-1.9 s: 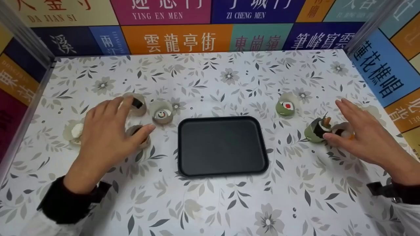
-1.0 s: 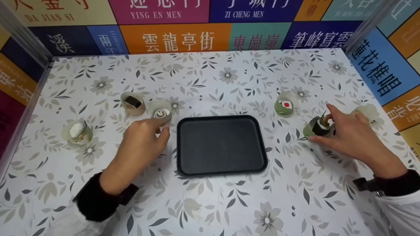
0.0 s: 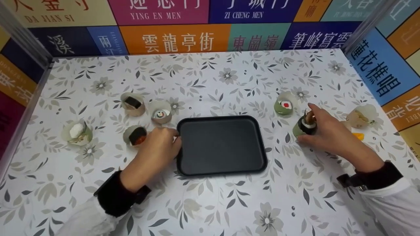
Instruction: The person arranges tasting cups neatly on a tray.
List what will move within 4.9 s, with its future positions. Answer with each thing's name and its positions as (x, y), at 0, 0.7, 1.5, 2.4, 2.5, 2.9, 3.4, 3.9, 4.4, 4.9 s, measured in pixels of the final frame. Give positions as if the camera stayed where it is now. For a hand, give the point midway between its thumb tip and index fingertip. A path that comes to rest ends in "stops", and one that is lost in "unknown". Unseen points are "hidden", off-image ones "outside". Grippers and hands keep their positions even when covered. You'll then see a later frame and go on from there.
green cup with shrimp seaweed roll: (304, 127) (302, 126) (302, 120) (274, 109) (272, 109) (259, 114) (252, 119) (250, 121) stops
right hand: (306, 119) (302, 125) (302, 117) (275, 107) (272, 107) (260, 113) (252, 117) (251, 121) (251, 120) (261, 109)

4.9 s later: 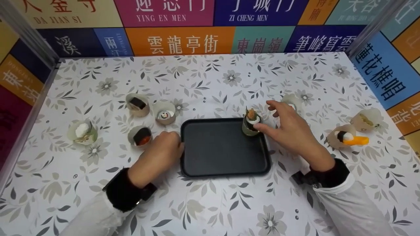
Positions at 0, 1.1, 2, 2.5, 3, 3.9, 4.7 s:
tan cup with orange nigiri: (343, 137) (343, 137) (342, 137) (341, 136) (341, 136) (336, 123) (292, 109)
right hand: (265, 111) (357, 125) (343, 133) (341, 136) (340, 136) (336, 123) (293, 110)

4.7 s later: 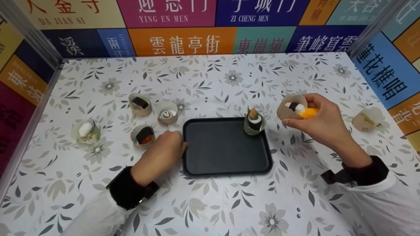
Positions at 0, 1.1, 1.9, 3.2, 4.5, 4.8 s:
tan cup with orange nigiri: (293, 108) (239, 114) (231, 118) (233, 123) stops
right hand: (295, 109) (241, 116) (233, 118) (239, 123) (255, 103) (289, 104)

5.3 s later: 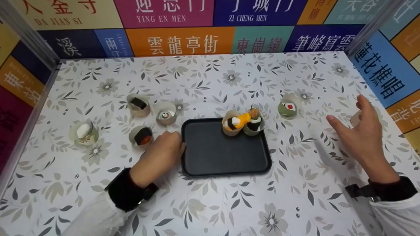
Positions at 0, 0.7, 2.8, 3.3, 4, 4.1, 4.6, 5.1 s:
tan cup with yellow-green sushi: (362, 119) (362, 119) (364, 113) (348, 104) (306, 92) (299, 93) (264, 94) (233, 102)
right hand: (349, 103) (377, 106) (368, 107) (348, 100) (304, 91) (298, 91) (264, 93) (234, 100)

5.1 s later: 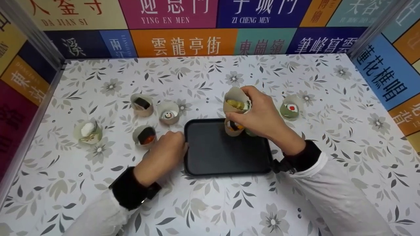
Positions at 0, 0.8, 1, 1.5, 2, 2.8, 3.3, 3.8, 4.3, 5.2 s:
tan cup with yellow-green sushi: (236, 103) (214, 114) (210, 114) (210, 122) (213, 124) stops
right hand: (236, 101) (215, 112) (212, 113) (214, 121) (218, 123) (218, 119) (244, 92) (300, 75) (302, 87) (292, 102)

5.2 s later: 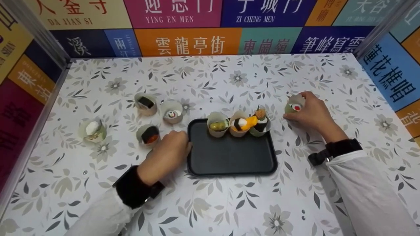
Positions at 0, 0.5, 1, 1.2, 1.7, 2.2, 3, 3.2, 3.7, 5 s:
green cup with red-centered maki: (295, 106) (295, 101) (284, 92) (277, 89) (255, 88) (230, 93) (203, 108) (199, 112) (194, 118) (197, 126)
right hand: (296, 102) (295, 97) (283, 88) (275, 85) (255, 85) (229, 90) (202, 104) (199, 108) (195, 114) (205, 107)

